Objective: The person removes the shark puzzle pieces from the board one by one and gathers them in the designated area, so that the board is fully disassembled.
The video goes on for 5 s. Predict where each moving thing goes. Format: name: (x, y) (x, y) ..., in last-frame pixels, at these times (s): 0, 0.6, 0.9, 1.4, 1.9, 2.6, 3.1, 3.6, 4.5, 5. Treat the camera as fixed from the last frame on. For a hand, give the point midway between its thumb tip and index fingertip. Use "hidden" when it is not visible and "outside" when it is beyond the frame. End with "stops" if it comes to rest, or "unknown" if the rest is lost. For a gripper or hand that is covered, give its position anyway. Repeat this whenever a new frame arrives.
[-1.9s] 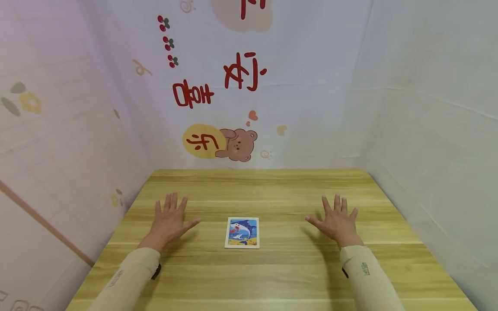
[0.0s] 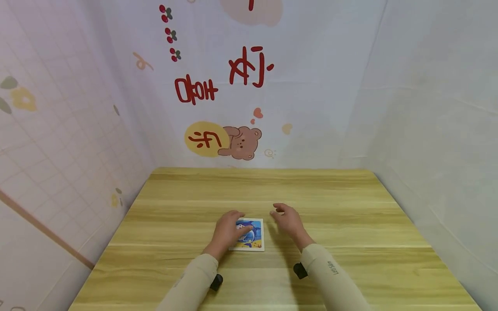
light blue corner puzzle piece: (257, 225) (257, 225) (257, 225) (257, 225) (256, 224) (256, 224) (256, 224) (256, 224) (274, 222) (296, 224)
right hand: (273, 210) (260, 223) (258, 227) (258, 227) (259, 225) (260, 226) (259, 226) (259, 225) (277, 222) (300, 225)

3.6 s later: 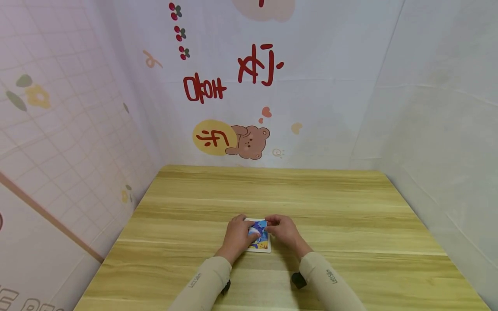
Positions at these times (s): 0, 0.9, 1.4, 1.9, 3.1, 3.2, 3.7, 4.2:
light blue corner puzzle piece: (263, 225) (281, 223) (304, 226) (330, 231) (332, 231) (332, 231) (331, 231) hidden
right hand: (266, 226) (284, 223) (308, 227) (336, 232) (338, 231) (338, 231) (338, 231) (320, 222)

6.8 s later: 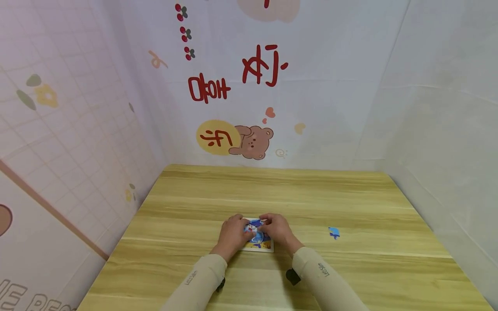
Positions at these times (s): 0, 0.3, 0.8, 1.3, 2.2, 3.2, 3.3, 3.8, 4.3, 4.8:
dark blue shark-fin puzzle piece: (257, 223) (258, 222) (275, 222) (294, 227) (312, 230) stops
right hand: (259, 225) (260, 225) (277, 225) (296, 229) (316, 232) (318, 232) (318, 232) (307, 226) (279, 224) (256, 224)

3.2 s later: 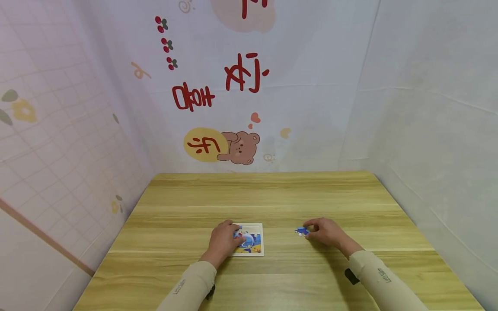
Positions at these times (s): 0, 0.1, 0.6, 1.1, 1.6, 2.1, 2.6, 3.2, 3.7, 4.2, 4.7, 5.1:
right hand: (306, 233) (305, 232) (294, 228) (267, 227) (244, 229) (241, 233) (239, 234) (239, 234) (239, 234) (240, 231) (239, 228) (238, 228)

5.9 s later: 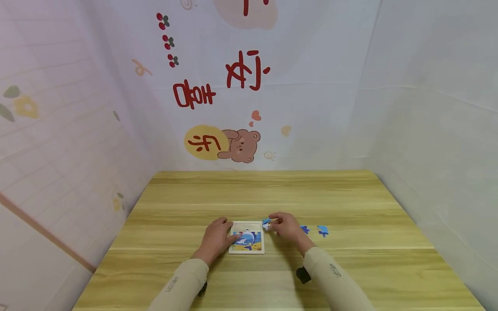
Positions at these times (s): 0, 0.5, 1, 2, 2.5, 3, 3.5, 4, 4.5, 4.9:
blue and white corner puzzle piece: (267, 224) (277, 229) (280, 228) stops
right hand: (269, 224) (280, 229) (283, 230) (275, 228) (262, 236) stops

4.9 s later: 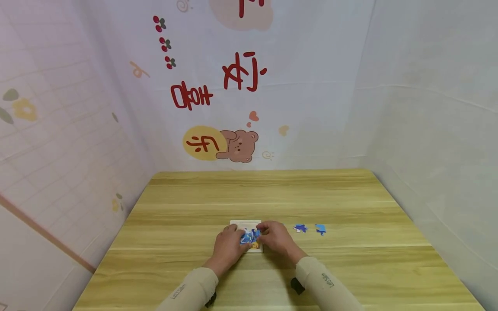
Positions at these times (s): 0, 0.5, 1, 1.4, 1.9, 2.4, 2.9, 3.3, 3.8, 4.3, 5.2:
blue edge puzzle piece with dark stripe: (255, 233) (262, 235) (276, 235) (290, 239) (320, 242) stops
right hand: (256, 237) (265, 237) (278, 238) (293, 242) (323, 244) (330, 248) (329, 245) (328, 246) (328, 245) (319, 237) (263, 232)

